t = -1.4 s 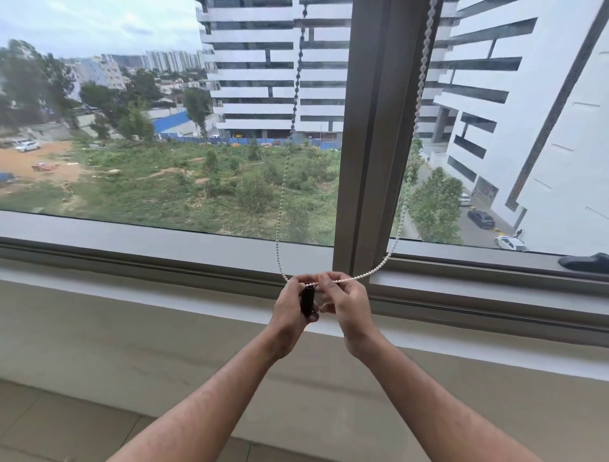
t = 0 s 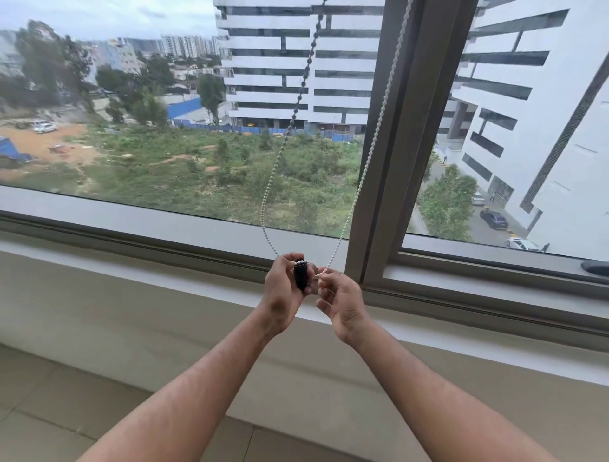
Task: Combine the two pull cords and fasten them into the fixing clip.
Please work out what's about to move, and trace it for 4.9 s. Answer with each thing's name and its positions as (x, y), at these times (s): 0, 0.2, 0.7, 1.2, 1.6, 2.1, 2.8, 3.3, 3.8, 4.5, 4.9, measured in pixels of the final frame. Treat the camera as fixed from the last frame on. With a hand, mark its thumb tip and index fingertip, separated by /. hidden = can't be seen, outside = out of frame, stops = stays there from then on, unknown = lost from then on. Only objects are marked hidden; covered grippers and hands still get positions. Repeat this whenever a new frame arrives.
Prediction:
white beaded pull cord loop: (273, 171) (287, 172) (283, 168) (261, 170) (300, 168) (348, 176) (412, 176) (407, 196) (380, 181) (381, 179) (399, 186)
black clip with metal clasp: (302, 275) (291, 276) (278, 278) (278, 281) (284, 287) (310, 295) (367, 318) (408, 348) (375, 333) (359, 324) (359, 331)
left hand: (294, 264)/(305, 259) (282, 265)/(290, 261) (268, 268)/(273, 267) (266, 269)/(270, 267) (271, 277)/(273, 271) (299, 290)/(302, 284) (351, 319)/(354, 315) (388, 345)/(393, 339) (358, 329)/(361, 321) (344, 326)/(346, 320) (345, 330)/(348, 325)
right hand: (320, 281)/(319, 273) (309, 285)/(308, 281) (296, 300)/(281, 295) (295, 303)/(285, 303) (299, 307)/(300, 298) (320, 304)/(323, 287) (378, 323)/(372, 304) (421, 355)/(417, 336) (388, 336)/(381, 319) (366, 333)/(365, 312) (370, 336)/(359, 318)

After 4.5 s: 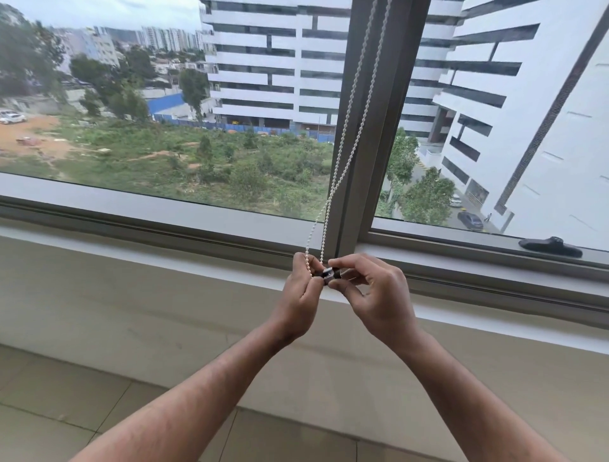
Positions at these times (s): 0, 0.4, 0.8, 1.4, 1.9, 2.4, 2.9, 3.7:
white beaded pull cord loop: (346, 157) (359, 162) (339, 161) (343, 165) (352, 171) (341, 160) (352, 154) (369, 140)
black clip with metal clasp: (327, 275) (327, 281) (327, 280) (321, 280) (318, 279) (321, 287) (329, 284) (346, 279)
left hand: (316, 280)/(318, 273) (316, 281)/(319, 277) (321, 280)/(318, 275) (312, 290)/(314, 278) (316, 285)/(318, 274) (322, 293)/(325, 277) (332, 291)/(329, 277) (335, 290)/(355, 273)
right hand: (333, 281)/(332, 264) (336, 285)/(327, 269) (338, 283)/(329, 267) (330, 280)/(324, 267) (327, 279)/(318, 266) (330, 289)/(336, 273) (340, 286)/(337, 277) (352, 283)/(340, 272)

